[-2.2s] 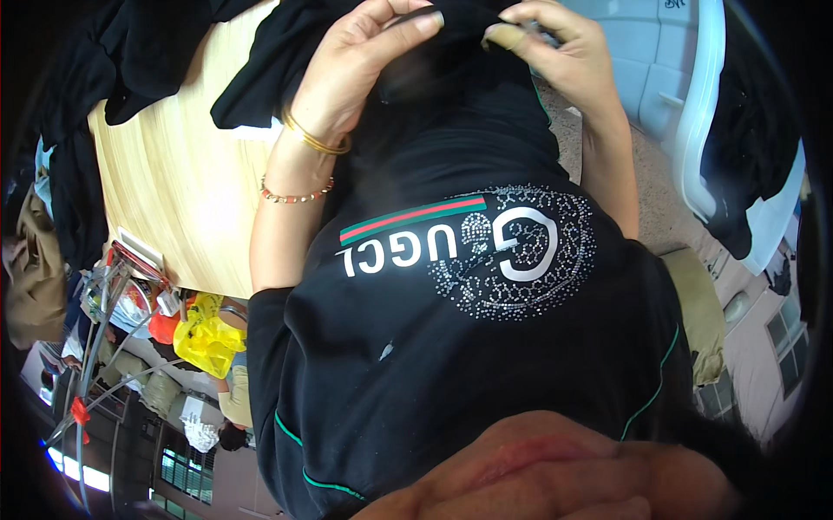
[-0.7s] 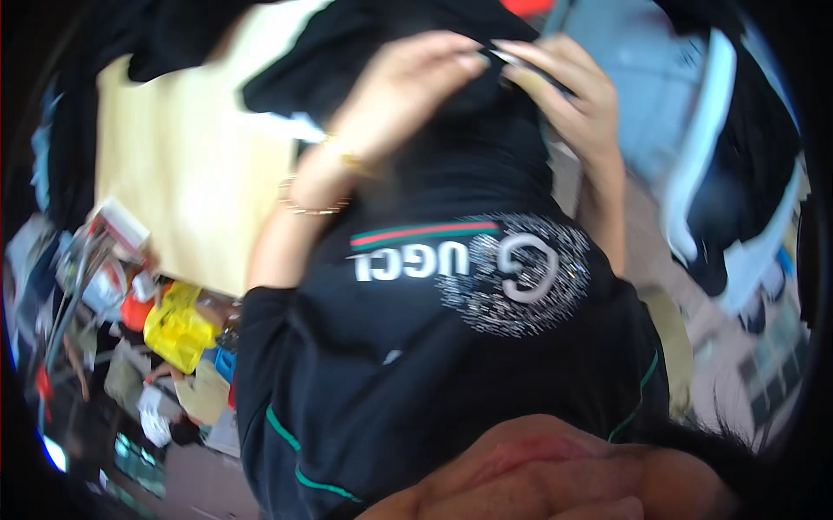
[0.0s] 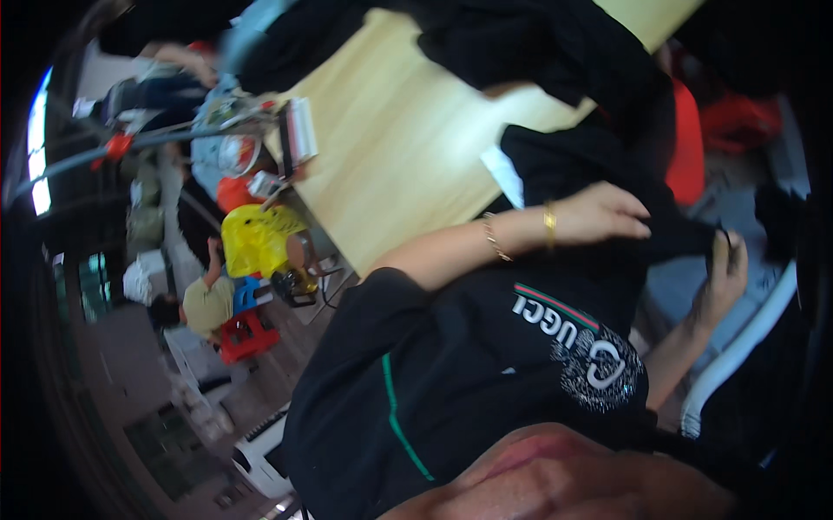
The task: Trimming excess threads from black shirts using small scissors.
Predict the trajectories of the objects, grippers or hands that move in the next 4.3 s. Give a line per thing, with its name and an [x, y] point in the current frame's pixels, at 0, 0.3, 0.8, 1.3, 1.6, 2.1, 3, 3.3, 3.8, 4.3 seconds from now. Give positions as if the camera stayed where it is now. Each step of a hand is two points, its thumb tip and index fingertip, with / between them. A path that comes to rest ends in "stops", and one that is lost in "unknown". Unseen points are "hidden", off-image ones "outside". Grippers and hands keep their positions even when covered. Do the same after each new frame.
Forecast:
small thread scissors: [724, 242] [696, 233] [662, 234] [681, 240] [722, 266] [701, 249] [674, 255] [678, 266] [771, 390] [787, 364]
black shirt: [605, 188] [624, 202] [631, 225] [625, 190] [637, 126] [519, 36] [547, 20] [576, 17] stops
left hand: [645, 237]/[648, 230] [635, 205]/[641, 199] [633, 207]/[645, 203] [640, 243]/[640, 242] outside outside outside [573, 59]/[573, 14] [598, 109]/[612, 69] [621, 157]/[647, 132]
right hand: [718, 242]/[719, 241] [682, 224]/[695, 206] [658, 238]/[669, 212] [669, 242]/[681, 217] [710, 259]/[726, 241] [687, 242]/[702, 222] [661, 250]/[675, 228] [663, 255]/[680, 236] [767, 380]/[780, 392] unknown

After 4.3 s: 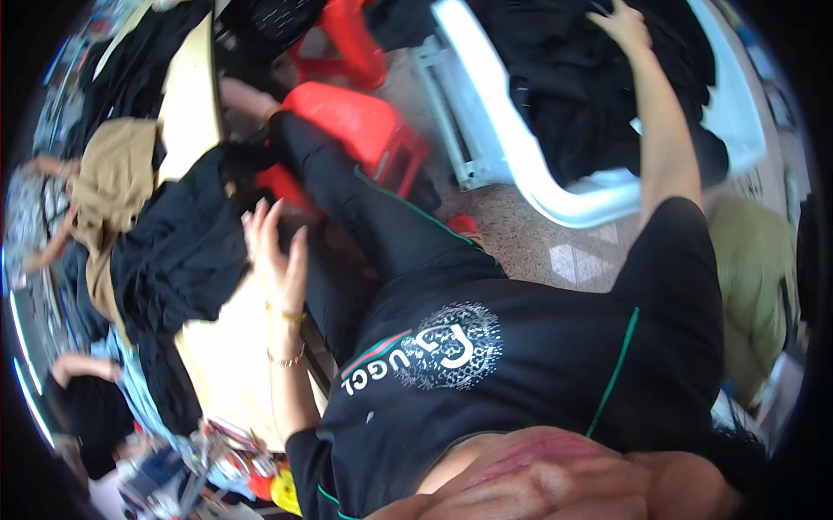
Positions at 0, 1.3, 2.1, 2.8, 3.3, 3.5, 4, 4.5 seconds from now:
small thread scissors: [600, 8] hidden [654, 40] hidden hidden hidden hidden [619, 25]
bunch of black shirts: [586, 91] [586, 91] [586, 91] [644, 139] [615, 139] [617, 98] [607, 68] [639, 96]
left hand: [302, 230]/[284, 200] [369, 374]/[354, 362] [360, 359]/[351, 338] [397, 302]/[406, 282] [509, 177]/[524, 137] [569, 158]/[582, 114] [569, 119]/[574, 90] [580, 93]/[591, 76]
right hand: [598, 20]/[628, 4] [612, 6]/[622, 0] [646, 44]/[646, 35] [560, 70]/[561, 27] [558, 58]/[562, 56] [570, 48]/[565, 31] [568, 57]/[585, 59] [601, 28]/[590, 22]

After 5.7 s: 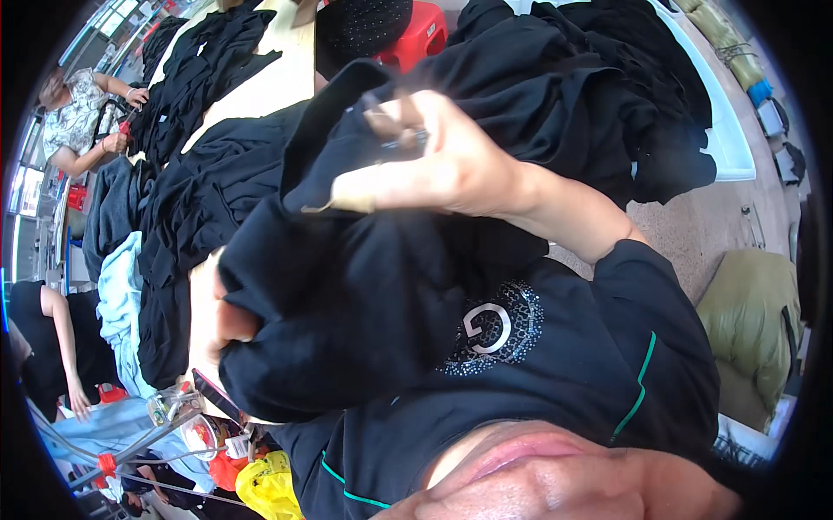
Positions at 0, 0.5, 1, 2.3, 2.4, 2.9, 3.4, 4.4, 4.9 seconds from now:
small thread scissors: [406, 138] [253, 229] [352, 211] [531, 144] [490, 151] [379, 193] [435, 136] [453, 109] [462, 98]
bunch of black shirts: [416, 221] [389, 197] [441, 184] [446, 140] [395, 156] [325, 226] [393, 202] [422, 218] [404, 275]
left hand: [300, 80]/[286, 86] [188, 385]/[183, 384] [275, 269]/[275, 262] [380, 153]/[392, 132] [313, 185]/[327, 150] [243, 296]/[249, 281] [365, 142]/[357, 142] [382, 228]/[367, 198] [351, 210]/[345, 191]
right hand: [337, 211]/[361, 187] [249, 272]/[267, 262] [340, 232]/[369, 239] [496, 151]/[491, 131] [455, 177]/[451, 150] [364, 224]/[334, 204] [414, 164]/[400, 124] [397, 120]/[393, 119] [443, 115]/[443, 106]

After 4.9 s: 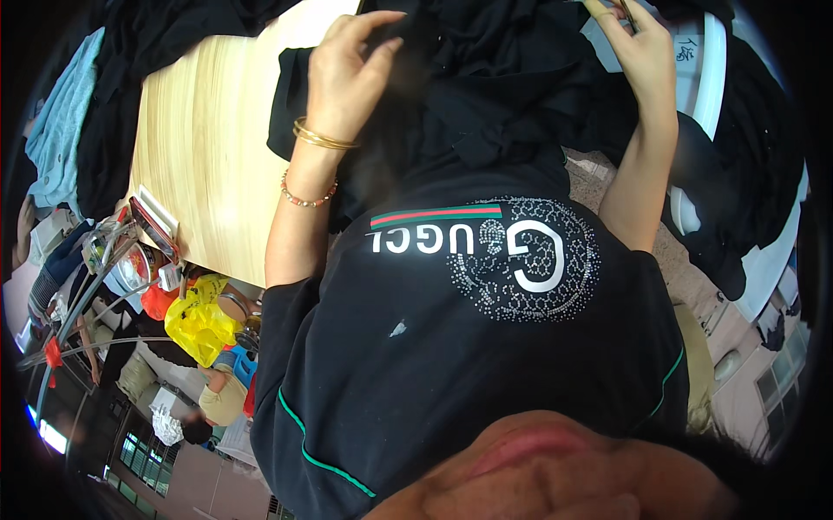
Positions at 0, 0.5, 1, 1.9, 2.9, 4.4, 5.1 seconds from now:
small thread scissors: [626, 14] [452, 61] [783, 169] [457, 124] outside [383, 42] [454, 44]
black shirt: hidden [384, 69] [577, 61] [410, 74] outside [375, 75] [406, 69]
left hand: [395, 44]/[398, 17] [334, 35]/[332, 7] outside [371, 67]/[380, 69] [365, 31]/[378, 35] [326, 66]/[342, 65] [366, 44]/[377, 30]
right hand: [591, 10]/outside [441, 65]/[463, 55] [751, 160]/[701, 90] [440, 110]/[403, 96] [438, 8]/outside [392, 43]/[372, 23] [447, 64]/[428, 11]

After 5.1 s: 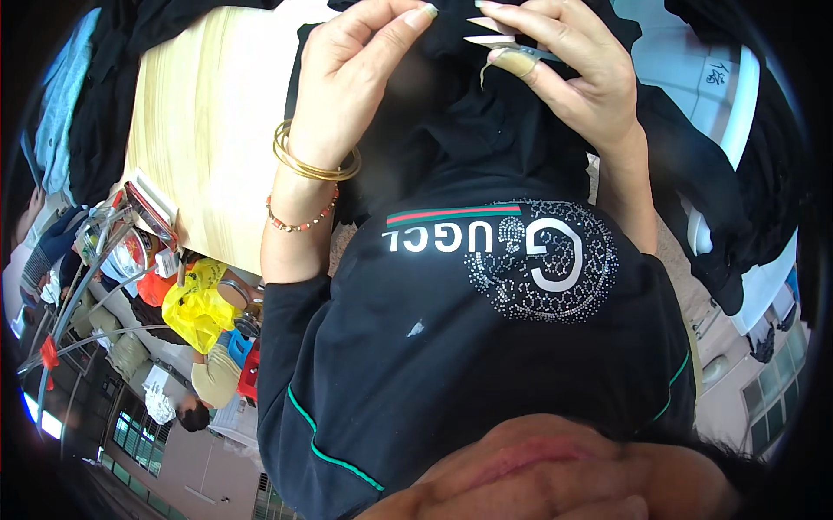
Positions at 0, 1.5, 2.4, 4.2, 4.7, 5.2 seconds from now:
small thread scissors: [510, 40] [568, 22] [595, 12] [648, 42] [661, 64] [672, 85]
black shirt: [449, 58] [496, 27] [503, 18] outside outside outside
left hand: [403, 24]/[416, 11] [442, 11]/outside [461, 13]/outside unknown
right hand: [499, 60]/outside [565, 39]/outside [547, 12]/outside [643, 26]/[633, 2] [675, 44]/[668, 16] [683, 59]/[672, 34]

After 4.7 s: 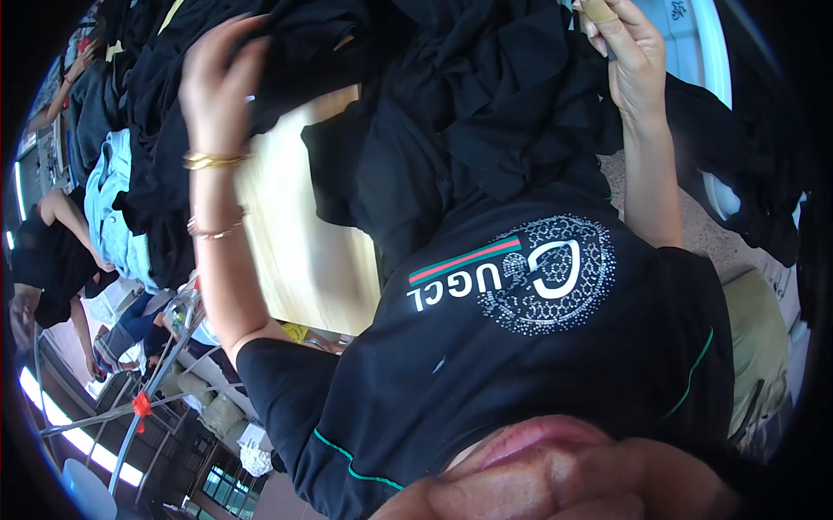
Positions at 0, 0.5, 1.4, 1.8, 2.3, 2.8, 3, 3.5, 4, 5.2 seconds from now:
small thread scissors: [604, 32] [626, 47] [458, 17] [533, 62] [520, 110] [534, 103] [527, 103] [553, 110] [510, 73] [425, 111]
black shirt: hidden [500, 66] [478, 159] [475, 131] [465, 123] [479, 94] [476, 83] [315, 93] [414, 129] [422, 160]
left hand: [249, 52]/[240, 29] [469, 48]/[474, 30] [505, 407]/[512, 426] [520, 238]/[542, 227] outside outside outside [131, 155]/[140, 60] [353, 138]/[355, 104] [369, 143]/[345, 93]
right hand: [599, 5]/outside [620, 13]/outside [460, 34]/outside [516, 88]/[483, 62] [525, 125]/[480, 103] [515, 128]/[485, 101] [511, 125]/[483, 102] [538, 122]/[510, 99] [504, 97]/[469, 61] [427, 134]/[379, 102]

